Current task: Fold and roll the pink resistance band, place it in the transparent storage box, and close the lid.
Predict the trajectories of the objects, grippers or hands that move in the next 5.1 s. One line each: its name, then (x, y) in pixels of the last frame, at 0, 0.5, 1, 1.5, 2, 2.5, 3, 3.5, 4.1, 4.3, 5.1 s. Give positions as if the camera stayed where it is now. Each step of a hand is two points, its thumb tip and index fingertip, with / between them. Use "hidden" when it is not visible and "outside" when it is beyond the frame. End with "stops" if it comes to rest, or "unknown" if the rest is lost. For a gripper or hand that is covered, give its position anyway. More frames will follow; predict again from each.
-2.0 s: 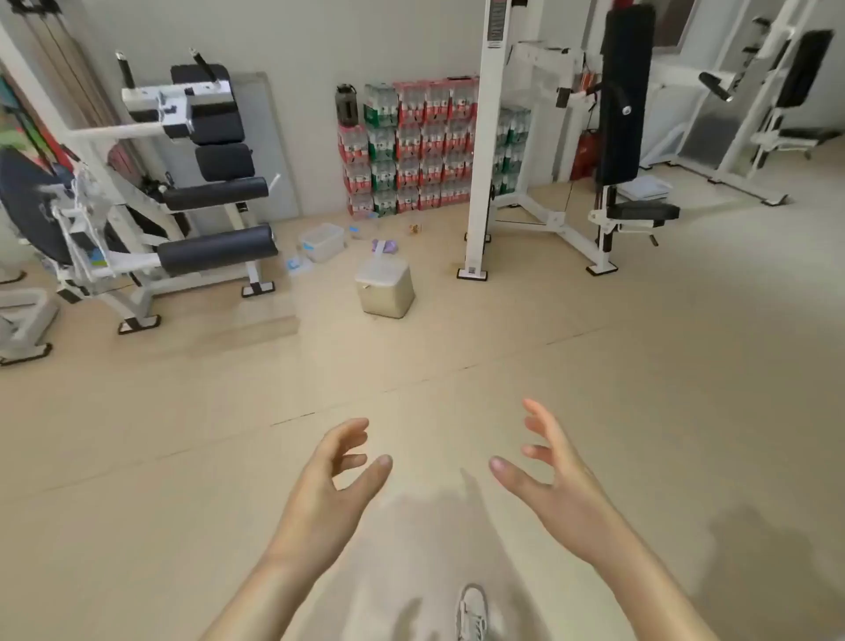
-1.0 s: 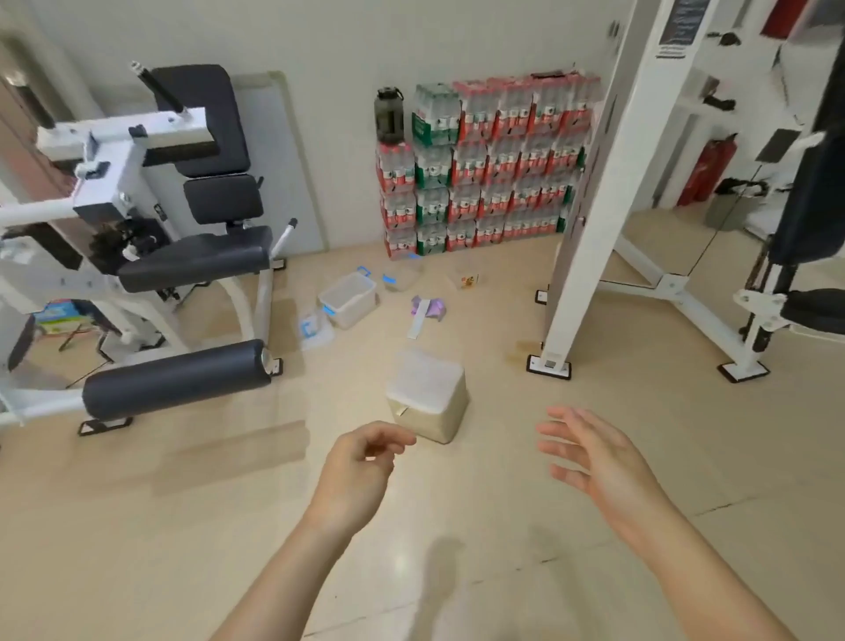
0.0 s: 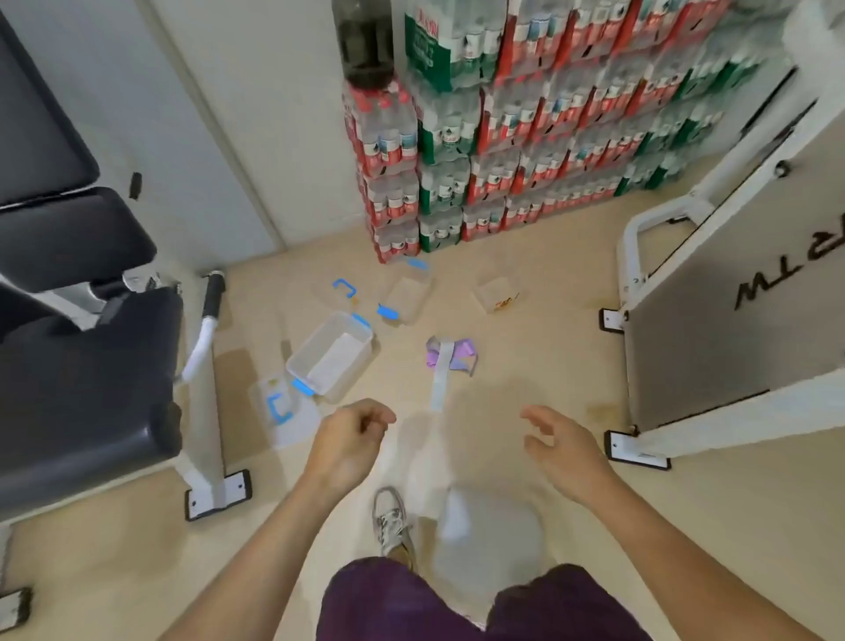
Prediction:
pink resistance band: (461, 352) (461, 352) (461, 352) (450, 375) (448, 353) (446, 320) (429, 300) (380, 327) (378, 380) stops
pale grey resistance band: (441, 373) (441, 373) (441, 373) (438, 384) (433, 303) (479, 325) (465, 311) (453, 327) (438, 326) (436, 311) (425, 313)
lavender-blue resistance band: (456, 363) (456, 363) (456, 363) (459, 372) (446, 310) (485, 313) (482, 309) (465, 324) (450, 319) (450, 309) (499, 316)
left hand: (370, 426)/(395, 424) (416, 303)/(428, 300) (443, 350)/(444, 347) (446, 359)/(447, 352) (444, 290)/(442, 292) (464, 301)/(461, 291) (426, 276)/(429, 293) (392, 324)/(392, 320) (390, 333)/(391, 329) (445, 297)/(433, 288) (432, 299)/(436, 294)
right hand: (526, 440)/(517, 414) (495, 306)/(491, 293) (463, 348)/(464, 335) (450, 353)/(447, 346) (448, 296)/(436, 283) (460, 297)/(455, 277) (464, 296)/(456, 284) (448, 323)/(437, 311) (432, 313)/(433, 303) (436, 287)/(439, 281) (505, 315)/(500, 301)

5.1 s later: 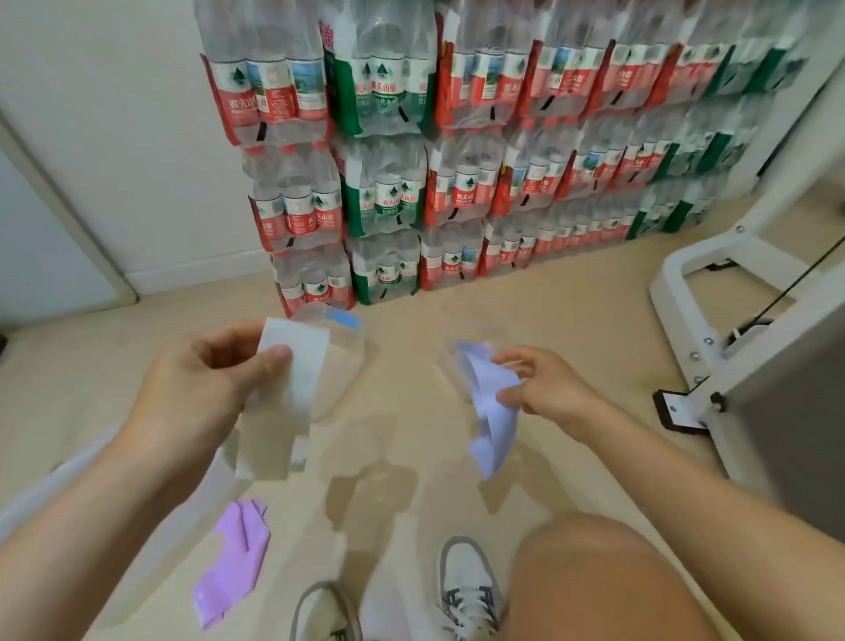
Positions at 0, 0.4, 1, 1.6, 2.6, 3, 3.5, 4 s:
pink resistance band: (235, 560) (235, 560) (235, 560) (235, 560) (235, 560) (236, 545) (214, 608) (87, 490)
pale grey resistance band: (281, 397) (369, 457) (363, 458) (358, 474) stops
lavender-blue resistance band: (490, 404) (500, 474) (501, 458) stops
left hand: (287, 350)/(301, 335) (369, 436)/(371, 408) (367, 484)/(378, 456) (376, 533)/(389, 535) outside (211, 613)/(213, 586) (192, 601)/(175, 611) outside
right hand: (506, 400)/(492, 366) (494, 450)/(508, 425) (401, 504)/(401, 468) (397, 529)/(394, 503) (186, 627)/(184, 619) (263, 592)/(223, 557) (245, 594)/(254, 578) outside

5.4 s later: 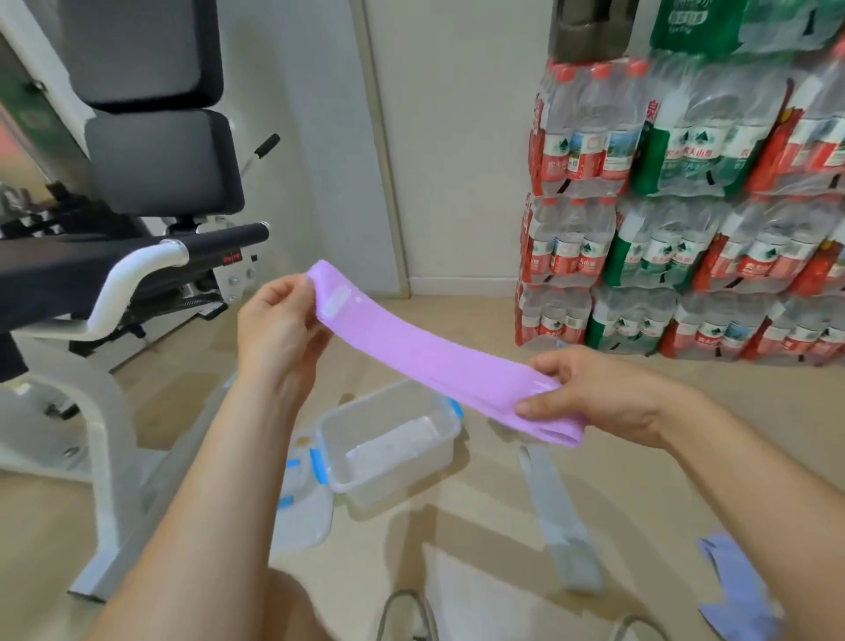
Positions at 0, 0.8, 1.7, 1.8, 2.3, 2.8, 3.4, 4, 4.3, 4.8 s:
pink resistance band: (442, 363) (493, 427) (475, 391) (486, 394) (489, 398) (493, 429) (492, 398) (502, 416) (499, 418) (487, 404)
left hand: (314, 289)/(319, 285) (453, 325)/(498, 320) (477, 304)/(483, 302) (480, 305)/(488, 302) (477, 314)/(483, 313) (473, 329)/(498, 318) (485, 330)/(485, 319) (484, 333)/(489, 337) (486, 343)/(487, 332) (486, 327)/(486, 323)
right hand: (519, 419)/(505, 401) (491, 368)/(482, 310) (511, 298)/(490, 306) (509, 296)/(488, 305) (501, 312)/(493, 309) (509, 322)/(499, 316) (505, 315)/(497, 311) (502, 332)/(500, 330) (502, 342)/(501, 332) (507, 326)/(506, 310)

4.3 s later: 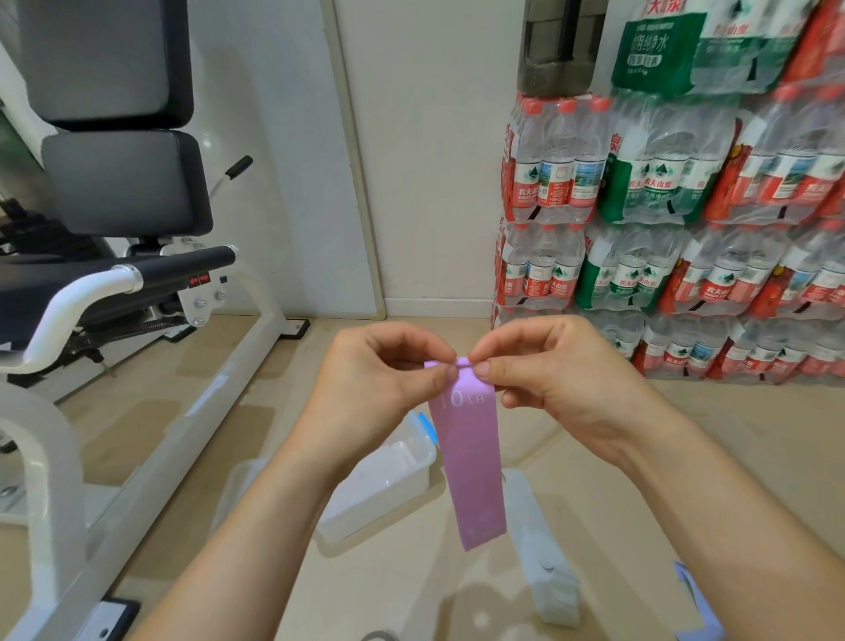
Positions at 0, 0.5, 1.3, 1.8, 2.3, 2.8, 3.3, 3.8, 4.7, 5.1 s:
pink resistance band: (470, 449) (458, 435) (469, 426) (457, 437) (470, 413) (483, 429) (470, 429) (464, 410) (460, 423) (474, 424)
left hand: (453, 376)/(452, 365) (452, 359)/(452, 355) (451, 362)/(451, 351) (467, 357)/(464, 343) (455, 349)/(452, 337) (450, 345)/(456, 345) (456, 367)/(450, 344) (459, 350)/(461, 342) stops
right hand: (468, 375)/(466, 366) (474, 358)/(471, 342) (472, 360)/(472, 346) (471, 349)/(465, 347) (473, 353)/(471, 345) (474, 351)/(467, 339) (474, 348)/(471, 332) (476, 352)/(473, 335) (475, 341)/(461, 347) (476, 355)/(473, 346)

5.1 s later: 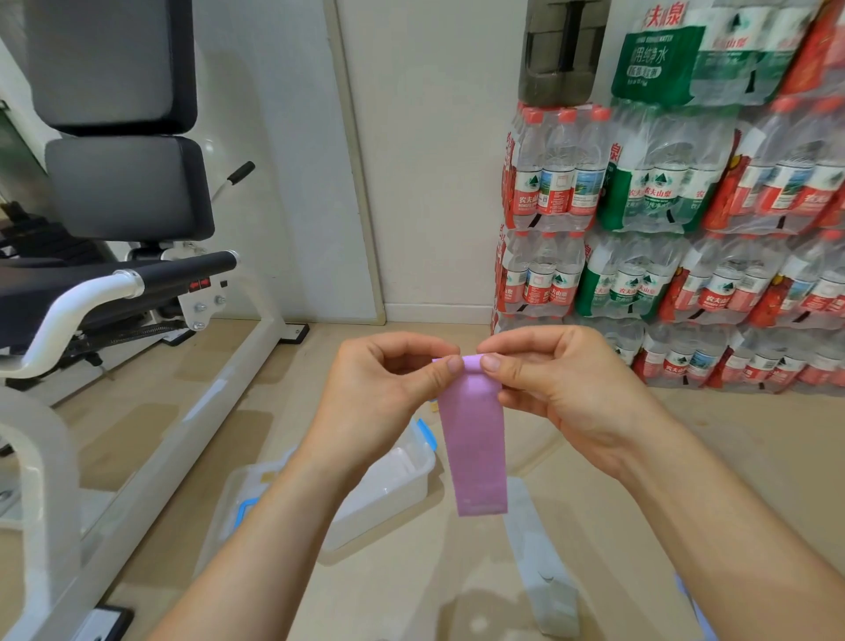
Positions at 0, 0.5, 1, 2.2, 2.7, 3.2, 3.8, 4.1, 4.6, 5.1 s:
pink resistance band: (474, 434) (468, 431) (475, 420) (483, 428) (467, 430) (471, 420) (462, 429) (472, 413) (468, 409) (479, 416)
left hand: (461, 362)/(461, 352) (458, 358)/(450, 343) (468, 388)/(462, 359) (461, 361)/(463, 364) (455, 368)/(447, 357) (458, 377)/(450, 343) (448, 361)/(454, 348) (446, 368)/(446, 342) (448, 349)/(455, 345) (452, 360)/(455, 347)
right hand: (477, 365)/(474, 355) (474, 350)/(461, 351) (478, 361)/(472, 338) (476, 359)/(479, 348) (470, 356)/(470, 350) (477, 357)/(480, 337) (476, 365)/(479, 348) (473, 355)/(477, 349) (478, 357)/(479, 338) (480, 359)/(480, 339)

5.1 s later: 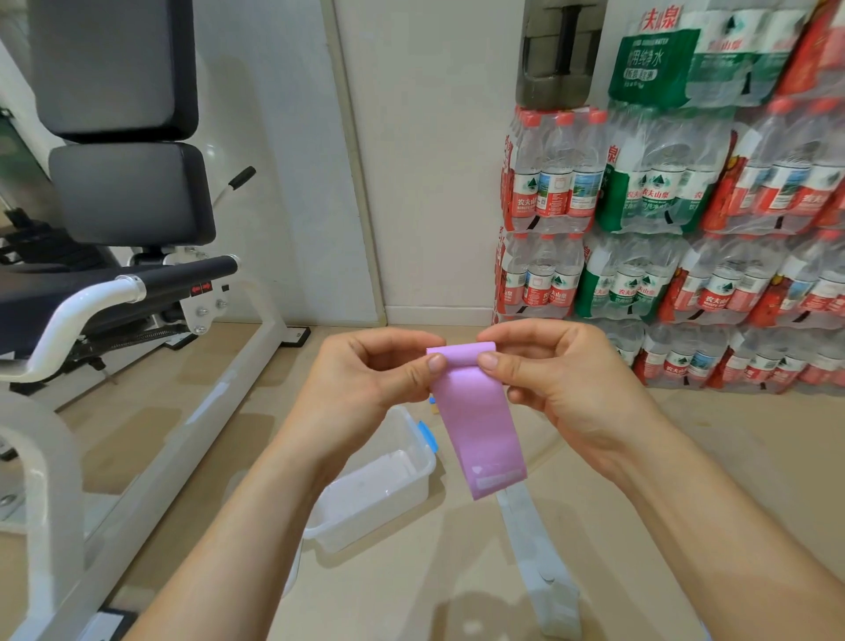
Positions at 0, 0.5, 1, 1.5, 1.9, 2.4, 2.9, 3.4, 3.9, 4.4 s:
pink resistance band: (475, 416) (456, 422) (468, 425) (476, 417) (463, 410) (471, 393) (459, 396) (473, 393) (472, 398) (478, 394)
left hand: (447, 361)/(451, 348) (446, 386)/(446, 357) (450, 364)/(456, 357) (452, 357)/(456, 353) (456, 360)/(457, 346) (463, 376)/(454, 336) (447, 374)/(452, 343) (451, 356)/(467, 348) (456, 374)/(466, 348) (462, 361)/(467, 345)
right hand: (476, 360)/(475, 341) (473, 371)/(473, 351) (474, 377)/(472, 358) (474, 366)/(474, 351) (475, 354)/(463, 351) (480, 357)/(480, 333) (477, 369)/(478, 339) (488, 366)/(486, 339) (483, 362)/(481, 349) (482, 355)/(479, 341)

